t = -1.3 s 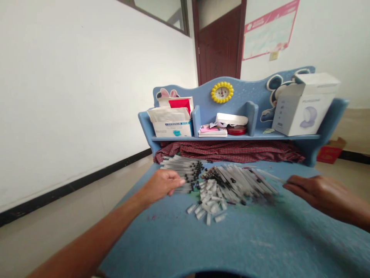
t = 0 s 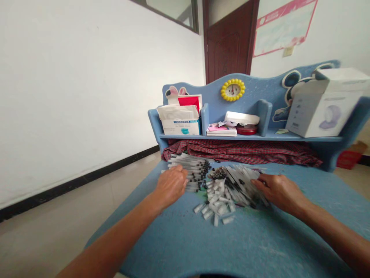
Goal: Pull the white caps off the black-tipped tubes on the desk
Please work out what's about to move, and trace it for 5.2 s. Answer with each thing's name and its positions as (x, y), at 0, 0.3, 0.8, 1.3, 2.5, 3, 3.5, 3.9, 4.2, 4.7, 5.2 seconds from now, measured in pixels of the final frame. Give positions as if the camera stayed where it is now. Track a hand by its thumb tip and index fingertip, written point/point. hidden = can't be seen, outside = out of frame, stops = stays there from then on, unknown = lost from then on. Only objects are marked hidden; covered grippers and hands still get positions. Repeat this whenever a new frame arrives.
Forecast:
translucent black-tipped tube: hidden hidden hidden (183, 183) (240, 184) (243, 190) (241, 188) stops
left hand: (186, 180)/(184, 180) (174, 188)/(176, 189) (173, 183)/(176, 187) (174, 180)/(176, 184) (229, 188)/(225, 190) (230, 191)/(225, 195) (230, 190)/(225, 194) stops
right hand: (255, 181)/(261, 189) (255, 183)/(261, 191) (256, 183)/(262, 192) (256, 181)/(262, 189) (255, 183)/(264, 202) (258, 194)/(268, 202) (256, 189)/(263, 198) (255, 186)/(265, 199) (254, 186)/(260, 192) (255, 183)/(263, 195) (254, 184)/(258, 192)

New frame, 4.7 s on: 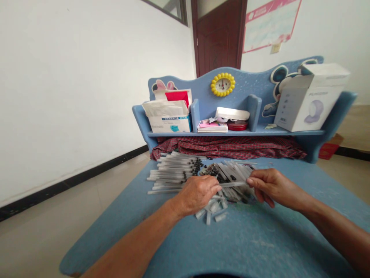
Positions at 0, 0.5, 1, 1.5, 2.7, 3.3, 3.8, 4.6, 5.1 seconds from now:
translucent black-tipped tube: (232, 184) (232, 183) (232, 184) (231, 183) (234, 189) (229, 188) (235, 182) (242, 175) hidden
left hand: (220, 188)/(216, 192) (219, 188)/(217, 191) (219, 188)/(215, 192) (219, 188)/(217, 192) (223, 192)/(220, 196) (219, 189)/(212, 198) (192, 176)/(183, 187) (196, 179)/(192, 181) (166, 197)/(170, 197)
right hand: (245, 180)/(254, 191) (245, 182)/(249, 188) (243, 183)/(254, 193) (243, 181)/(251, 189) (243, 195)/(240, 187) (241, 193)/(247, 197) unknown

